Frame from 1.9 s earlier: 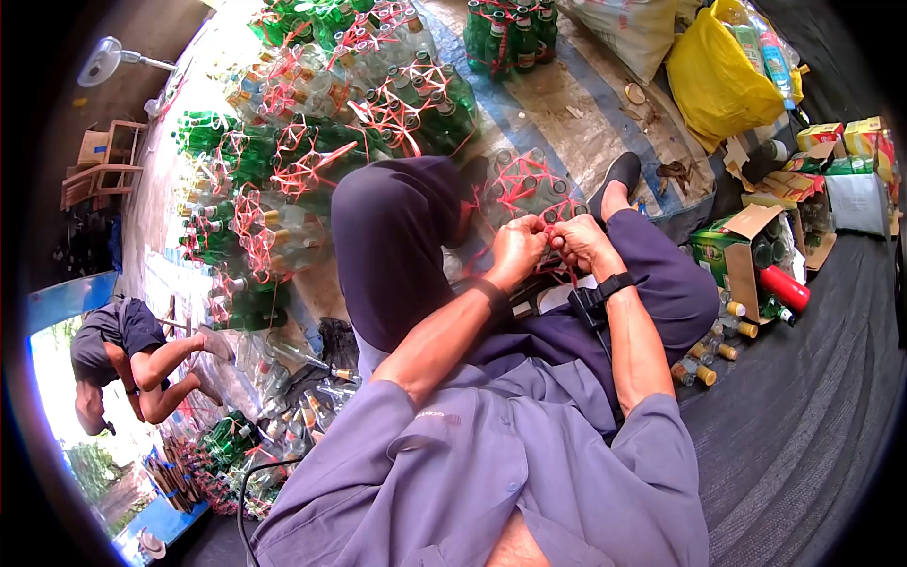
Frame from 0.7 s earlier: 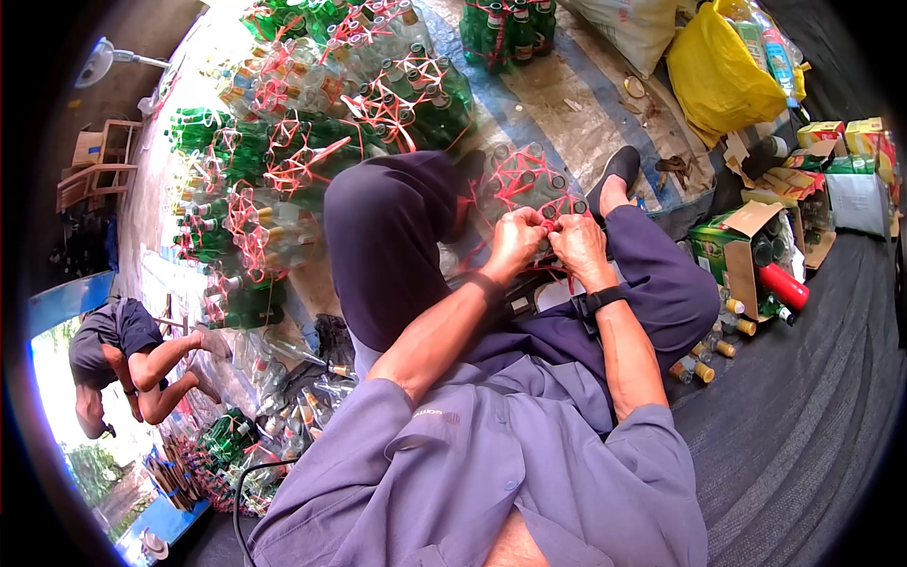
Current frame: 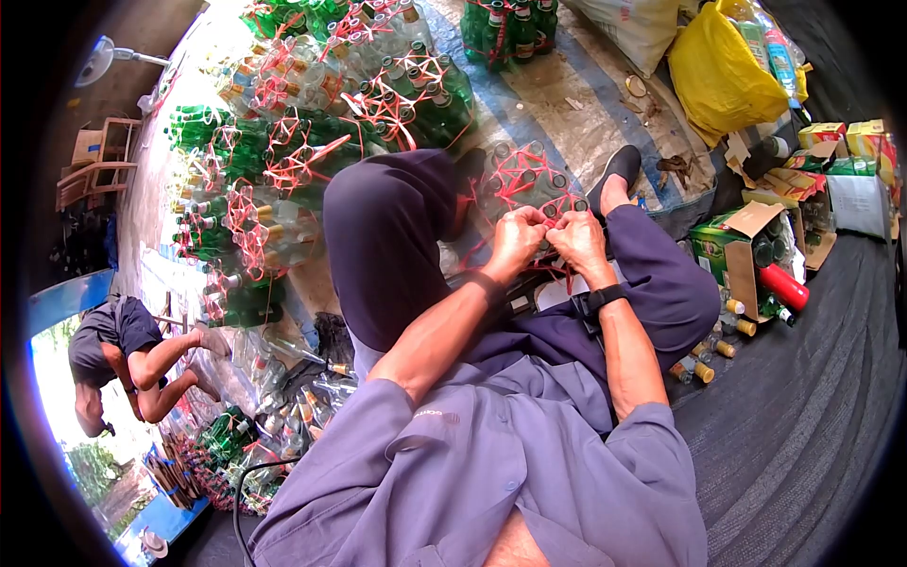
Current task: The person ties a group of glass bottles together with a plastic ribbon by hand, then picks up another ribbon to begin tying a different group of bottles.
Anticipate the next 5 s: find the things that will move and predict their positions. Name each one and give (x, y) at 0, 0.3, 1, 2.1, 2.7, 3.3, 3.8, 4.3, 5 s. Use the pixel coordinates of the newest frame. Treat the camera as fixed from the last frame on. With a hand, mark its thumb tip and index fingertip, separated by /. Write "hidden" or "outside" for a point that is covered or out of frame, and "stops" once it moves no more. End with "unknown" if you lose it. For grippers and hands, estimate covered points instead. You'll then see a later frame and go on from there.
red plastic ribbon: (548, 224) (551, 232) (554, 252) (547, 236) (555, 234) (567, 228) (565, 255) (559, 255) (568, 256)
right hand: (552, 228)/(559, 227) (554, 238)/(559, 245) (558, 287)/(562, 286) (535, 257)/(545, 261) (533, 261)/(545, 264) (530, 255)/(535, 257) (517, 251)/(520, 248) (510, 232)/(531, 221) (480, 259)/(529, 232)

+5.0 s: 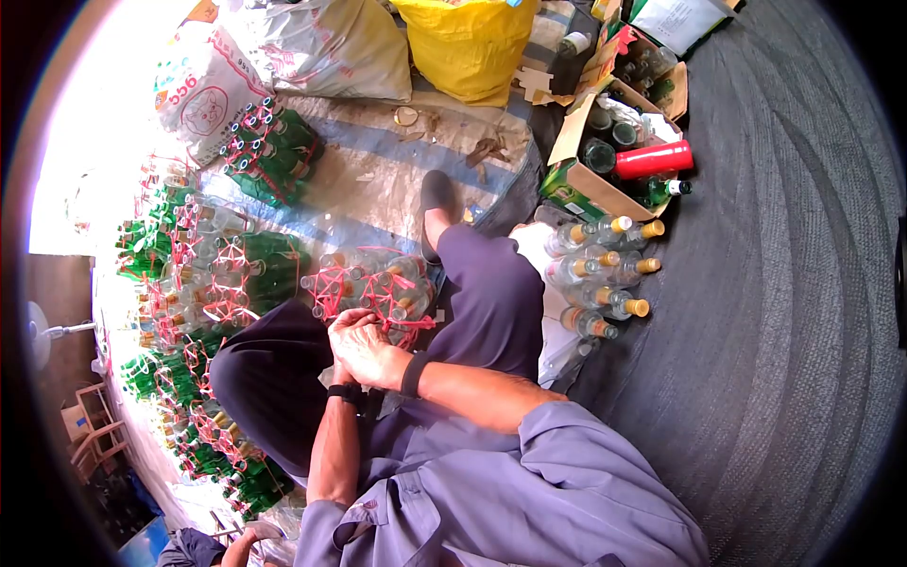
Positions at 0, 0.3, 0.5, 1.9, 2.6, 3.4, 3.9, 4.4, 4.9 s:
red plastic ribbon: (405, 323) (405, 324) (405, 322) (404, 324) (404, 323) (407, 325) (377, 365) (381, 363) (395, 332)
right hand: (339, 376)/(359, 331) (352, 351)/(360, 331) (369, 337)/(366, 333) (362, 327)/(359, 315) (363, 331)/(361, 316) (366, 352)/(365, 346) (361, 319)/(375, 315) (356, 320)/(370, 324) (383, 292)/(393, 301)

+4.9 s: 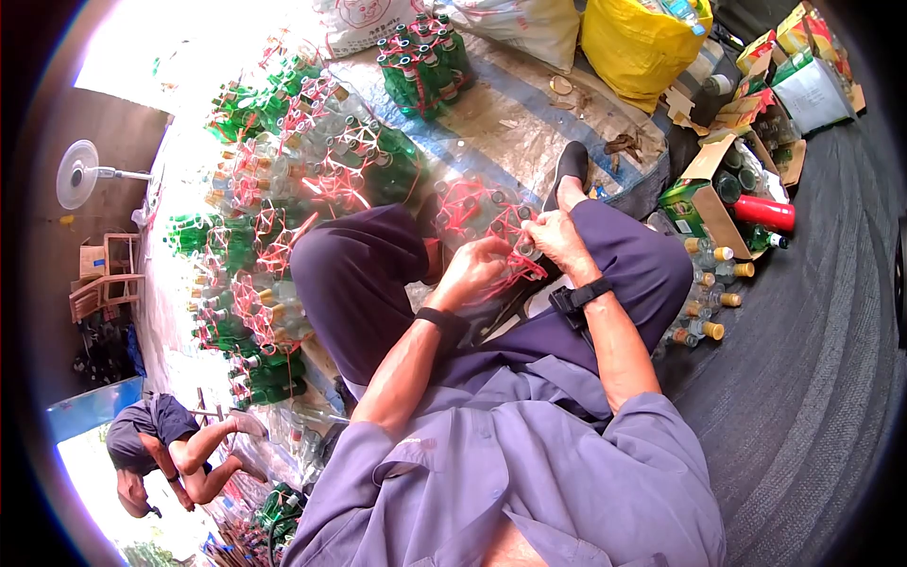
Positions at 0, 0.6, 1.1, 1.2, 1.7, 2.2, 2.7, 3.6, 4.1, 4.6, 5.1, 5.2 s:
red plastic ribbon: (522, 264) (522, 263) (522, 269) (529, 272) (519, 277) (512, 268) (509, 247) (509, 222) (510, 222) (522, 215) (512, 216) (512, 216)
left hand: (500, 261)/(507, 250) (504, 261)/(503, 260) (505, 260)/(505, 260) (506, 262)/(504, 262) (502, 261)/(501, 259) (498, 268)/(493, 267) (487, 234)/(489, 230) (508, 223)/(514, 230) (506, 224)/(509, 212) (505, 221)/(490, 178) (507, 212)/(512, 201) (509, 210)/(514, 199)
right hand: (525, 222)/(529, 235) (534, 278)/(537, 274) (535, 261)/(542, 268) (532, 245)/(537, 259) (532, 241)/(528, 247) (524, 238)/(521, 247) (528, 218)/(539, 232) (510, 201)/(507, 211) (508, 193)/(503, 200) (523, 177)/(506, 197) (507, 202)/(508, 220) (508, 204)/(510, 220)

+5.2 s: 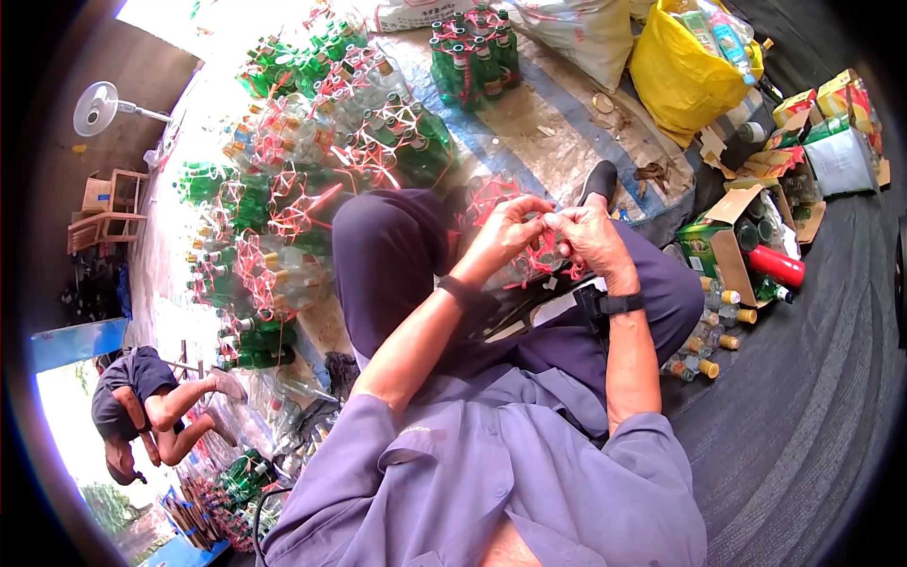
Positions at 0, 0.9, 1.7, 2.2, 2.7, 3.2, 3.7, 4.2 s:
red plastic ribbon: (550, 227) (555, 217) (561, 216) (557, 206) (559, 204) (563, 219) (551, 212) (542, 227)
left hand: (547, 220)/(554, 210) (550, 210)/(556, 215) (549, 223)/(555, 233) (555, 216)/(559, 224) (554, 205)/(559, 212) (567, 200)/(563, 214) (534, 182)/(537, 190) (534, 198)/(535, 203)
right hand: (549, 214)/(547, 230) (564, 207)/(564, 217) (579, 186)/(590, 184) (576, 175)/(573, 164) (624, 170)/(623, 162) (568, 181)/(546, 194) (558, 191)/(541, 215) (549, 212)/(541, 222)

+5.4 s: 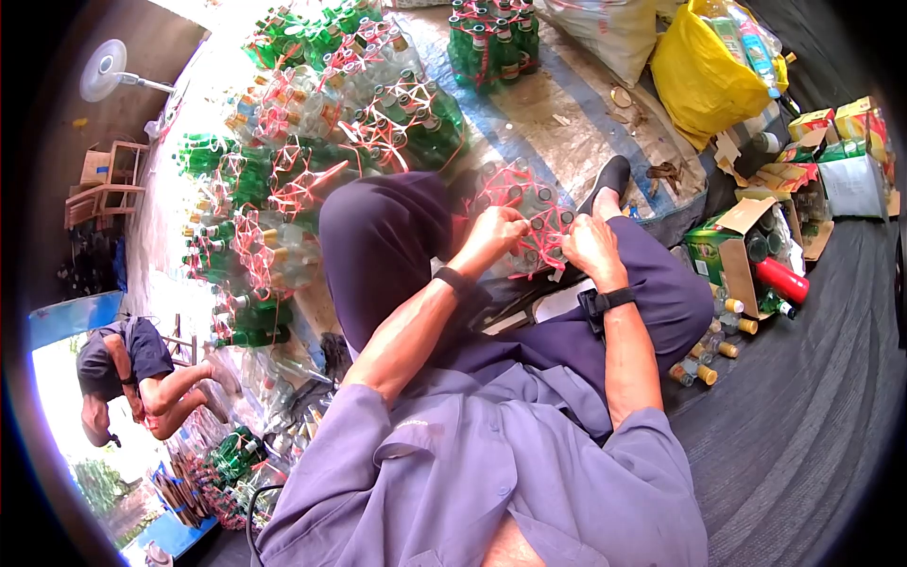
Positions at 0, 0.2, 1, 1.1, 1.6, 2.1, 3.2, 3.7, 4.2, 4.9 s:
red plastic ribbon: (546, 241) (543, 241) (540, 240) (539, 240) (538, 244) (540, 244) (537, 234) (518, 225) (495, 204) (500, 212)
left hand: (529, 221)/(527, 228) (530, 223)/(527, 231) (530, 224)/(528, 229) (530, 223)/(527, 230) (527, 228)/(526, 232) (524, 236)/(529, 235) (517, 224)/(523, 214) (490, 188)/(489, 178) (430, 147)/(430, 136) (430, 180)/(429, 165)
right hand: (569, 232)/(576, 236) (567, 230)/(572, 233) (555, 229)/(557, 230) (554, 230)/(556, 234) (545, 236)/(549, 240) (552, 244)/(545, 240) (554, 222)/(557, 228) (556, 213)/(558, 212) (563, 219)/(564, 218) (548, 232)/(552, 216)

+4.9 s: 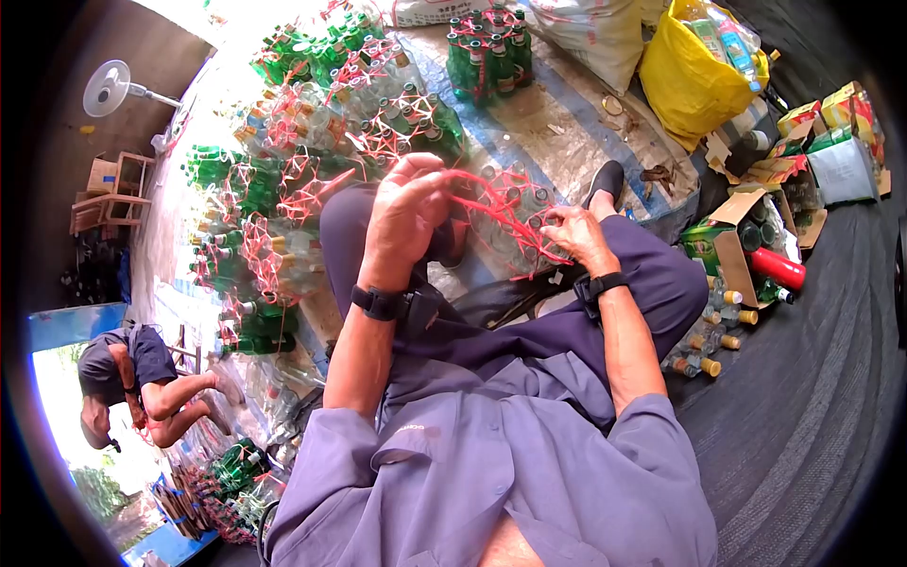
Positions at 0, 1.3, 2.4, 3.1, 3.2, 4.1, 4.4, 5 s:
red plastic ribbon: (499, 206) (491, 219) (471, 218) (517, 235) (520, 236) (502, 237) (507, 231) (501, 212)
left hand: (435, 169)/(434, 157) (468, 217)/(469, 202) (445, 196)/(448, 182) (406, 170)/(412, 159) (400, 164)/(406, 156) (427, 164)/(434, 162) (435, 139)/(442, 138) (470, 101)/(475, 103)
right hand: (545, 228)/(549, 213) (505, 215)/(498, 208) (494, 251)/(506, 263) (526, 219)/(530, 215) (528, 219)/(533, 214) (514, 251)/(519, 245) (522, 249)/(530, 239) (529, 220)/(513, 189)

